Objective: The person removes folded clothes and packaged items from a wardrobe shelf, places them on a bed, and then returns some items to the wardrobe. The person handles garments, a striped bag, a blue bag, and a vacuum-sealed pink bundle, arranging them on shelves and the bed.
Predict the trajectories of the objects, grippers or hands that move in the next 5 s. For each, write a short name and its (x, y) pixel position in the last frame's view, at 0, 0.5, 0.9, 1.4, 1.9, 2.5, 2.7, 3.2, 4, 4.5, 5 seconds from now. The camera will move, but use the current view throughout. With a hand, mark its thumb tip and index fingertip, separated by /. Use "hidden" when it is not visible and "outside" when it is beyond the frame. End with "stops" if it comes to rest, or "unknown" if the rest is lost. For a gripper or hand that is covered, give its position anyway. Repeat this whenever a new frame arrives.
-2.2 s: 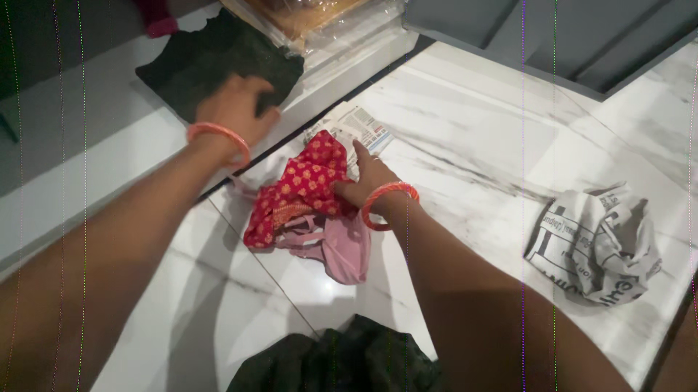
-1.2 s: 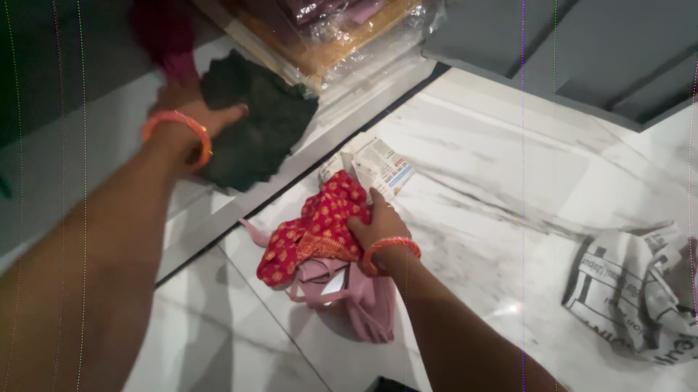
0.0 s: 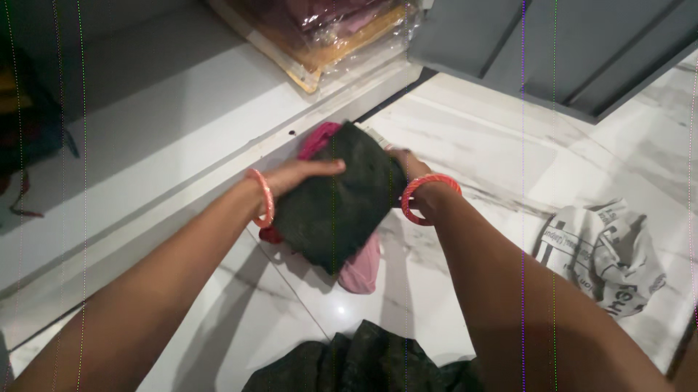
dark green folded garment: (336, 199) (352, 219) (348, 206) (341, 176) (361, 176) (374, 184) (383, 180) (398, 194) (374, 184) (368, 181) (360, 190)
magenta garment: (317, 139) (341, 132) (341, 132) hidden hidden (352, 122) (324, 141) (343, 135) (337, 132) (331, 130) (316, 130)
light pink garment with straps: (360, 269) (360, 269) (360, 269) (360, 269) (380, 260) (360, 255) (353, 253) (361, 262) (379, 257) (370, 257) (357, 265)
left hand: (339, 167)/(344, 188) (343, 226)/(316, 168) (335, 195)/(310, 158) (316, 168)/(319, 171) (331, 166)/(337, 172) (345, 169)/(358, 175) (347, 167)/(363, 176) (370, 173)/(381, 189) (348, 128)/(370, 160) (353, 137)/(373, 162) (345, 144)/(348, 154)
right hand: (388, 151)/(381, 165) (382, 172)/(394, 184) (391, 172)/(390, 187) (387, 229)/(413, 208) (396, 253)/(413, 210) (427, 176)/(410, 189) (429, 153)/(400, 159) (414, 173)/(401, 165) (382, 154)/(370, 146) (394, 138)/(371, 143) (377, 141)/(360, 137)

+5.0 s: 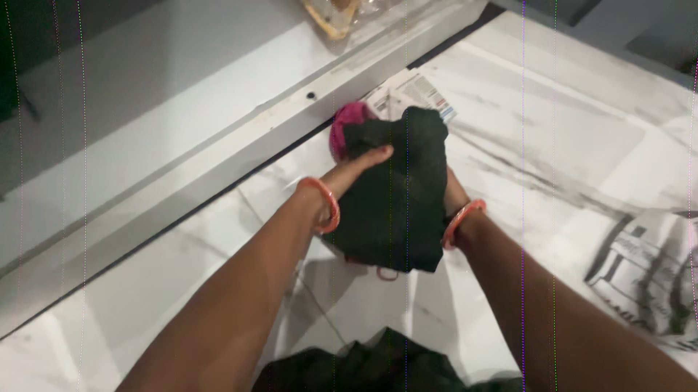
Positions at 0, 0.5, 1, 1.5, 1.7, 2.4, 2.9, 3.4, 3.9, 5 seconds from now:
dark green folded garment: (390, 192) (424, 192) (604, 138) hidden hidden hidden hidden hidden hidden hidden
magenta garment: (348, 125) (371, 126) outside hidden hidden hidden hidden hidden hidden hidden
light pink garment with straps: (385, 272) (419, 293) (573, 306) hidden hidden hidden hidden hidden outside hidden
left hand: (386, 148)/(382, 154) (452, 132)/(423, 138) unknown
right hand: (415, 142)/(394, 135) (494, 135)/(454, 142) outside unknown

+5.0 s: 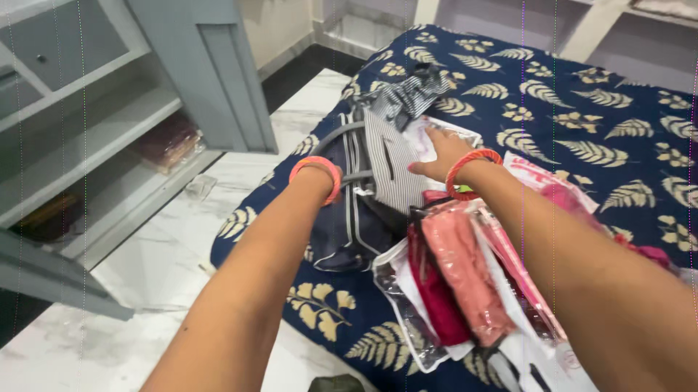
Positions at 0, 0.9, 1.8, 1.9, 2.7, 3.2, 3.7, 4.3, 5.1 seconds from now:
black and white striped handbag: (390, 163) (390, 163) (390, 163) (390, 163) (402, 167) (400, 170) (403, 143) (405, 147) (425, 169)
left hand: (323, 199)/(319, 198) (344, 185)/(341, 177) (362, 166)/(354, 150) (366, 165)/(357, 149) (397, 185)/(360, 165) (399, 186)/(381, 177) (437, 179)/(428, 171) (444, 178)/(437, 163) (392, 174)/(384, 152)
right hand: (410, 170)/(428, 128) (425, 171)/(428, 133) (426, 172)/(432, 140) (422, 171)/(427, 139) (419, 204)/(438, 175) (421, 211)/(442, 179) (416, 203)/(424, 164) (404, 190)/(417, 176) (453, 182)/(473, 159)

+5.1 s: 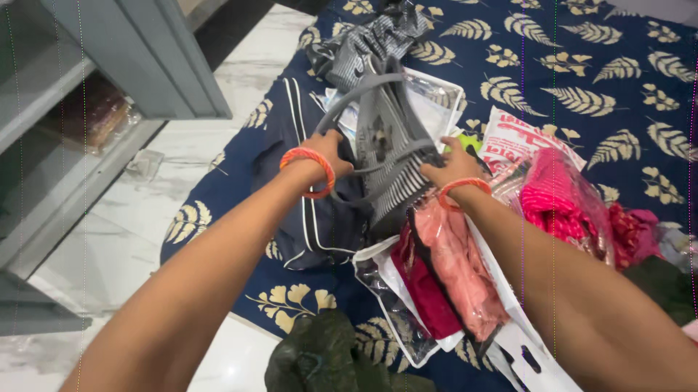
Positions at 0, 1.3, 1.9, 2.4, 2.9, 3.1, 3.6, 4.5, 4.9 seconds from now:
black and white striped handbag: (390, 147) (398, 127) (259, 119) outside outside outside outside outside outside
left hand: (350, 166)/(338, 136) (353, 88)/(332, 29) (308, 115)/(183, 5) outside outside outside outside outside outside
right hand: (424, 168)/(446, 137) (441, 51)/(460, 38) outside outside outside outside outside outside outside

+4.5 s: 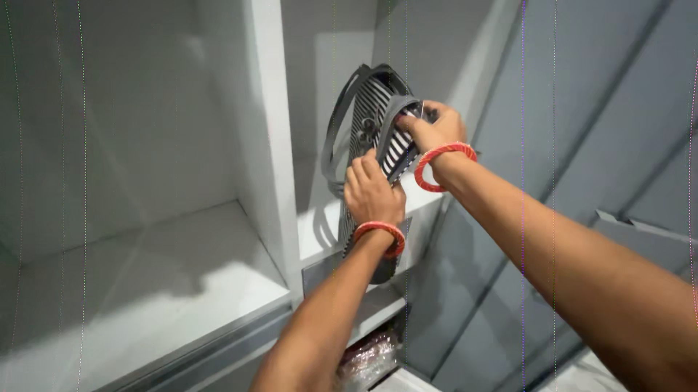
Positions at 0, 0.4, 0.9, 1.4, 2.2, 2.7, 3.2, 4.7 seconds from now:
black and white striped handbag: (376, 152) (372, 143) (379, 139) (355, 127) (351, 136) (347, 147) (342, 163) (359, 139)
left hand: (390, 181)/(369, 151) (393, 176)/(372, 146) (399, 154)/(389, 136) (372, 145)/(360, 135) (385, 150)/(365, 141) (395, 185)/(358, 149) (381, 195)/(357, 172) (389, 176)/(371, 156)
right hand: (399, 122)/(407, 112) (396, 116)/(422, 96) (395, 136)/(428, 131) (371, 144)/(390, 132) (380, 143)/(417, 100) (355, 154)/(367, 108) (347, 188)/(354, 151) (362, 173)/(365, 133)

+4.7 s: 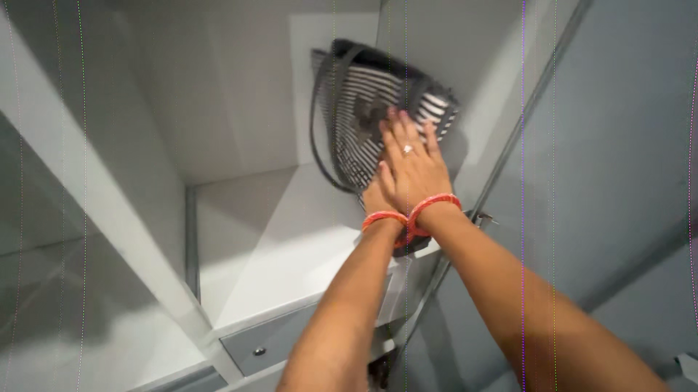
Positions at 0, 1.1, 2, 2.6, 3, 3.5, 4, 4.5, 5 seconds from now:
black and white striped handbag: (380, 125) (353, 124) (377, 118) (372, 127) (371, 115) (366, 103) (371, 112) (367, 118) (378, 115)
left hand: (411, 167)/(391, 143) (387, 155)/(369, 149) (413, 164)/(391, 142) (403, 198)/(388, 162) (404, 208)/(387, 170) (386, 162)/(376, 134) (403, 167)/(387, 132) (403, 177)/(388, 147) (390, 178)/(384, 143)
right hand: (381, 164)/(387, 119) (367, 158)/(423, 104) (362, 178)/(387, 135) (358, 199)/(378, 154) (373, 215)/(387, 170) (377, 179)/(396, 145) (393, 184)/(426, 140) (367, 181)/(392, 133) (377, 175)/(400, 131)

